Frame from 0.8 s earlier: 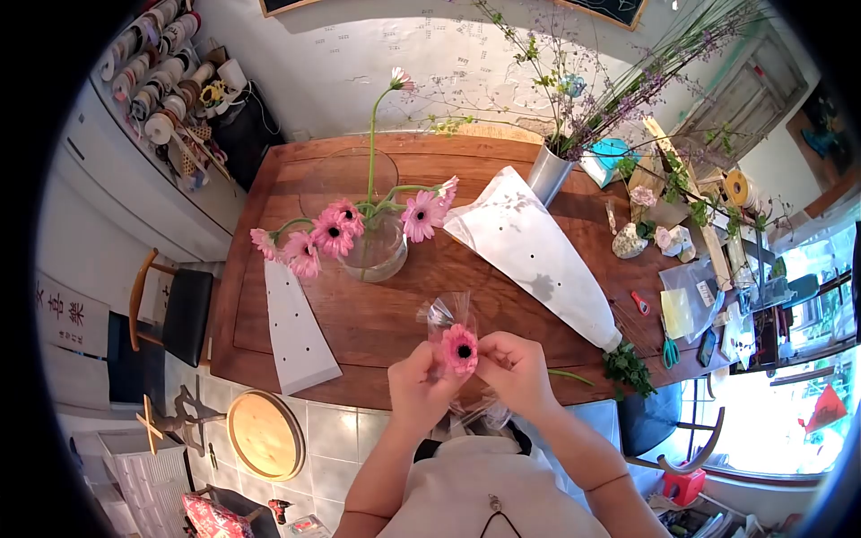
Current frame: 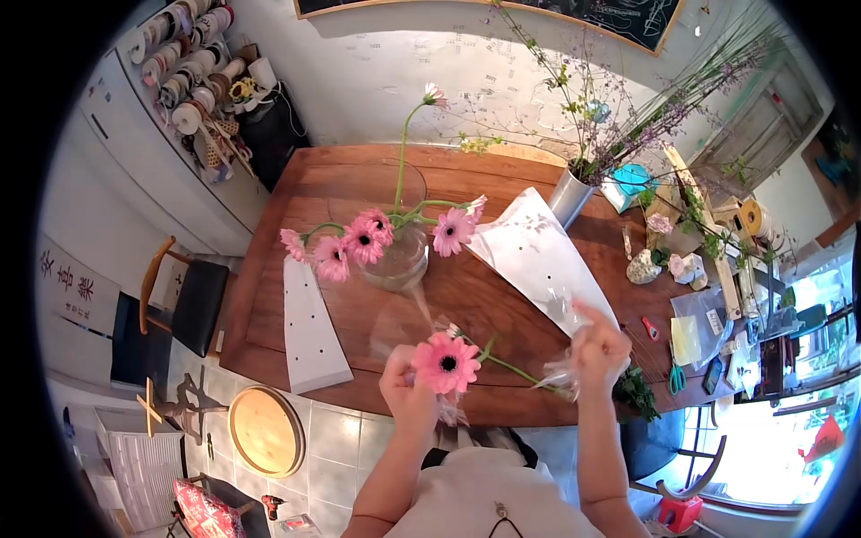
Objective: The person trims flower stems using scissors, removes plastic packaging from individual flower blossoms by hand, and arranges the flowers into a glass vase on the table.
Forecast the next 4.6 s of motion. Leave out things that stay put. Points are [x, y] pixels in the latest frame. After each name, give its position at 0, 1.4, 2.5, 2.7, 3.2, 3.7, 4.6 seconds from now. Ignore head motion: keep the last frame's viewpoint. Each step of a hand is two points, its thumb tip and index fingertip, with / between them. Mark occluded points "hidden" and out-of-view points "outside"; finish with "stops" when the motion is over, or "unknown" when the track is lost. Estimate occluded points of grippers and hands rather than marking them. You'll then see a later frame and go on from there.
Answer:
pink gerbera daisy: [445, 363] [374, 74] [452, 227] stops
pink gerbera daisy: [503, 363] [503, 363] [513, 383] [516, 385] [480, 380] [484, 385] [440, 367]
clear plastic blossom sleeve: [561, 374] [396, 166] hidden hidden hidden hidden hidden
clear plastic blossom sleeve: [447, 330] [447, 330] [417, 328] [409, 333] [455, 371] [481, 373] [412, 347]
left hand: [434, 356]/[431, 361] [403, 413]/[395, 416] [438, 349]/[437, 349] [449, 352]/[448, 350] [482, 388]/[483, 381] [488, 383]/[486, 376] [427, 361]/[442, 374]
right hand: [583, 344]/[587, 354] [364, 100]/[378, 108] [475, 384]/[475, 372] [477, 387]/[478, 374] [502, 387]/[499, 373] [498, 387]/[511, 378] [478, 394]/[469, 386]

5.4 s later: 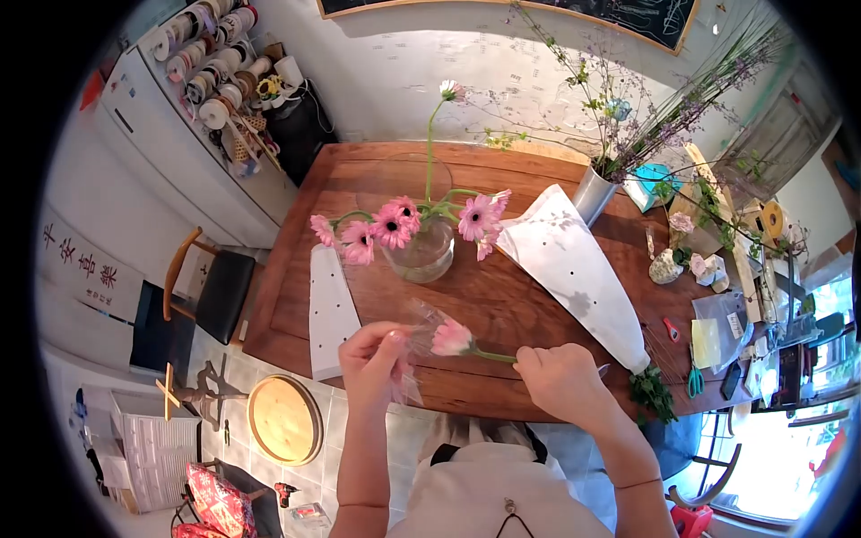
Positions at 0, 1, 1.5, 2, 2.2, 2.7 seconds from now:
pink gerbera daisy: [484, 352] outside [366, 204] stops
clear plastic blossom sleeve: [418, 331] [391, 384] [343, 384] hidden hidden hidden
left hand: [399, 332]/[404, 329] [375, 354]/[373, 367] [314, 356]/[327, 366] [437, 327]/[461, 317] [429, 332]/[449, 321] [333, 343]/[336, 354]
right hand: [522, 368]/[535, 369] outside [470, 159]/[466, 157] [447, 320]/[447, 313] [436, 323]/[440, 302] [494, 320]/[499, 310]

